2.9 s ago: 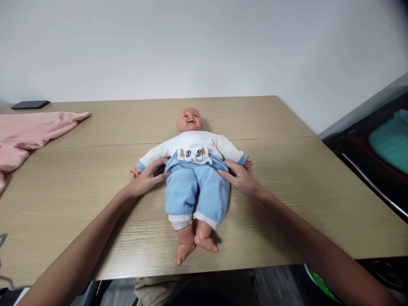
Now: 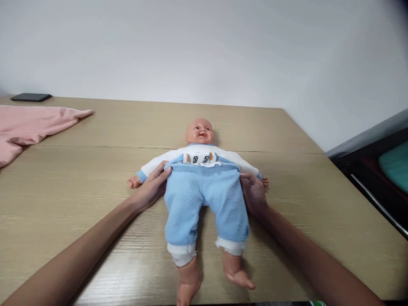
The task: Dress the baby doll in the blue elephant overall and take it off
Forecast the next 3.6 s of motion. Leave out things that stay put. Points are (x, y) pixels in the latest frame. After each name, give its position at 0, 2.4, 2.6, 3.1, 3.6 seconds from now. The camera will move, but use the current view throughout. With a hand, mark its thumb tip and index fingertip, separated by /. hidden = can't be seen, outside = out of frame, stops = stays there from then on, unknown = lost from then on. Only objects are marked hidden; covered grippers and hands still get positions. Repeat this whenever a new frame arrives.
baby doll in white top: (201, 155) (201, 162) (200, 161) (195, 160) (192, 159)
blue elephant overall: (205, 192) (199, 196) (201, 193) (192, 193) (185, 194)
left hand: (173, 167)/(178, 166) (166, 184)/(163, 176) (172, 169)/(170, 167) (150, 168)/(142, 171) (156, 145)/(159, 151)

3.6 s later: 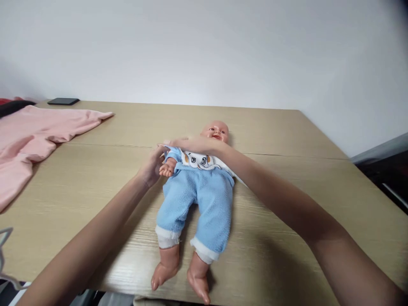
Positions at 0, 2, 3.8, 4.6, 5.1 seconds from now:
baby doll in white top: (205, 160) (204, 161) (212, 162) (213, 162) (214, 157)
blue elephant overall: (198, 194) hidden (212, 199) stops
left hand: (171, 145)/(174, 151) (163, 170)/(152, 180) (199, 150)/(205, 153) (239, 159)/(241, 157) (253, 170)/(254, 169)

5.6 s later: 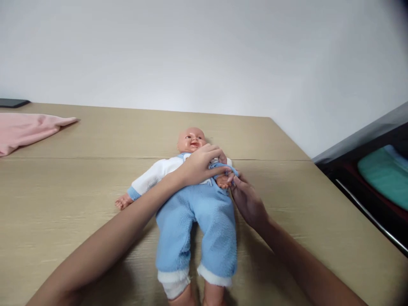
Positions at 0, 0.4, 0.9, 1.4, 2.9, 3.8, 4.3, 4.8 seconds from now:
left hand: (231, 168)/(226, 166) (224, 166)/(223, 166) (218, 159)/(216, 157) (208, 159)/(212, 155) (167, 182)/(168, 186) outside/(179, 269) outside/(174, 282) (196, 283)/(198, 244)
right hand: (235, 175)/(229, 181) (231, 170)/(231, 174) (224, 158)/(225, 165) unknown

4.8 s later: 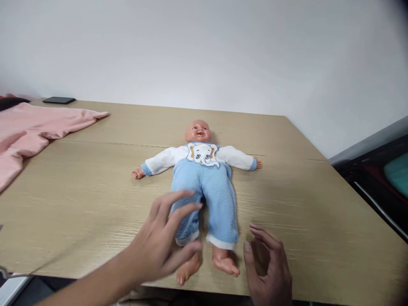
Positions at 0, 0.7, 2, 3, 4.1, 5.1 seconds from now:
baby doll in white top: (201, 156) (199, 153) (184, 140) (178, 138) stops
blue elephant overall: (203, 187) (203, 187) (203, 187) (169, 179) (171, 186) (171, 182)
left hand: (195, 236)/(199, 208) (251, 161)/(253, 150) (157, 133)/(160, 128) (154, 133)/(165, 131) (151, 132)/(161, 130) (150, 132)/(160, 132)
right hand: (250, 244)/(254, 233) (245, 248)/(241, 245) (223, 203)/(220, 196) (188, 143)/(198, 148) (201, 157)/(202, 161) (205, 153)/(210, 151)

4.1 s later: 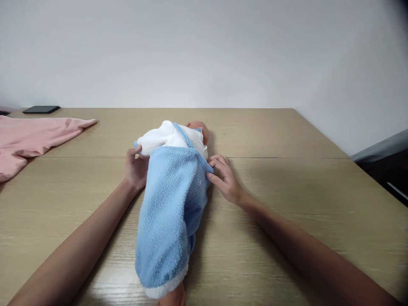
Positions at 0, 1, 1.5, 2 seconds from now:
baby doll in white top: (177, 147) (176, 145) (185, 145) (199, 146)
blue elephant overall: (172, 208) (172, 202) (170, 201) (201, 207)
right hand: (206, 171)/(208, 174) (210, 164)/(215, 160) (217, 159)/(220, 157) (230, 141)/(212, 150)

